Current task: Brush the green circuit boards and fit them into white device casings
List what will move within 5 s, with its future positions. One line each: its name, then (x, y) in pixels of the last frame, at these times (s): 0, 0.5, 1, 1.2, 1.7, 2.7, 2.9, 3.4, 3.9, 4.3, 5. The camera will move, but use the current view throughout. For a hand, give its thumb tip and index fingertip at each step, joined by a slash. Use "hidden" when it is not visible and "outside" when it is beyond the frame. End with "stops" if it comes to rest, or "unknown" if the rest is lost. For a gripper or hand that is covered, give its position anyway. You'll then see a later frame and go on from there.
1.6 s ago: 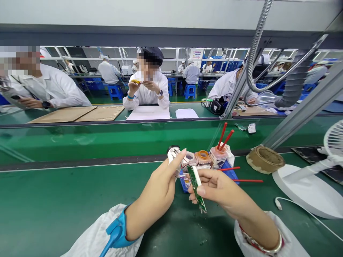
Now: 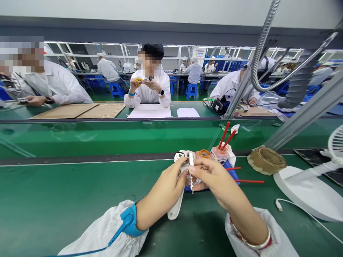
white device casing: (178, 187) (180, 187) (180, 184) (180, 184) (180, 183) (175, 184) (174, 183) (173, 181) (172, 178) (172, 181) (173, 182)
green circuit board with display: (191, 172) (187, 172) (186, 174) (185, 174) (184, 175) (177, 171) stops
left hand: (187, 172)/(191, 157) (182, 168)/(189, 155) (170, 160)/(174, 148) (170, 160)/(175, 148) (185, 166)/(177, 150) (175, 157)/(167, 144) (175, 158)/(166, 144) (174, 157)/(164, 143) (174, 159)/(161, 141) (173, 156)/(162, 142) (174, 157)/(164, 143)
right hand: (189, 166)/(187, 167) (182, 172)/(186, 174) (184, 176)/(186, 174) (182, 178)/(186, 179) (186, 177)/(183, 178) (183, 190)/(181, 164) (181, 192)/(181, 164) (178, 188)/(184, 160) (179, 190)/(184, 162) (184, 189)/(186, 160) (180, 182)/(182, 171)

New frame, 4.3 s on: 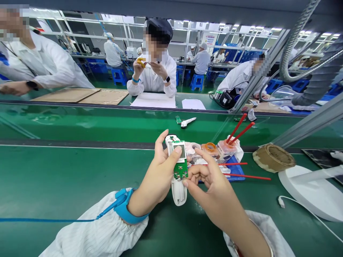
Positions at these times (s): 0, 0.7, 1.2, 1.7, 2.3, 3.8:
white device casing: (177, 172) (178, 173) (178, 173) (182, 174) (184, 176) (188, 174)
green circuit board with display: (180, 160) (180, 161) (180, 161) (181, 161) (185, 164) (187, 161)
left hand: (180, 145)/(168, 130) (181, 147)/(170, 132) (179, 146)/(172, 134) (181, 151)/(175, 134) (186, 154)/(180, 137) (189, 152)/(181, 142)
right hand: (189, 181)/(193, 151) (186, 173)/(188, 162) (183, 172)/(188, 163) (181, 168)/(181, 156) (182, 165)/(179, 153) (181, 164)/(177, 165)

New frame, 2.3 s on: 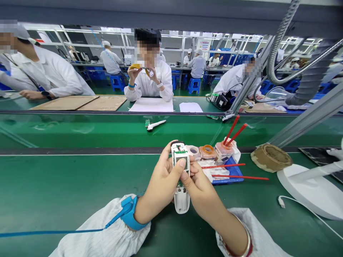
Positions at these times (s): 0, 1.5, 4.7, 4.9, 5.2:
white device casing: (181, 179) (185, 177) (111, 109) stops
green circuit board with display: (182, 168) (184, 165) (115, 107) stops
white device casing: (229, 117) (229, 117) (159, 167) (168, 169) (175, 170)
green circuit board with display: hidden (199, 114) (189, 155) (196, 157) (195, 159)
left hand: (184, 157)/(178, 141) (187, 156)/(179, 146) (164, 152)/(167, 139) (173, 151)/(176, 140) (176, 150)/(181, 139)
right hand: (180, 168)/(178, 157) (179, 168)/(176, 169) unknown

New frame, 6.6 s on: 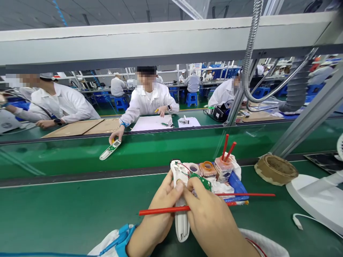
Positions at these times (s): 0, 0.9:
white device casing: (181, 202) (166, 193)
green circuit board with display: (201, 183) (193, 184)
red-handled brush: (185, 208) (224, 171)
left hand: (182, 181)/(181, 162) (171, 170)/(171, 157)
right hand: (193, 198)/(179, 188) (209, 177)/(205, 182)

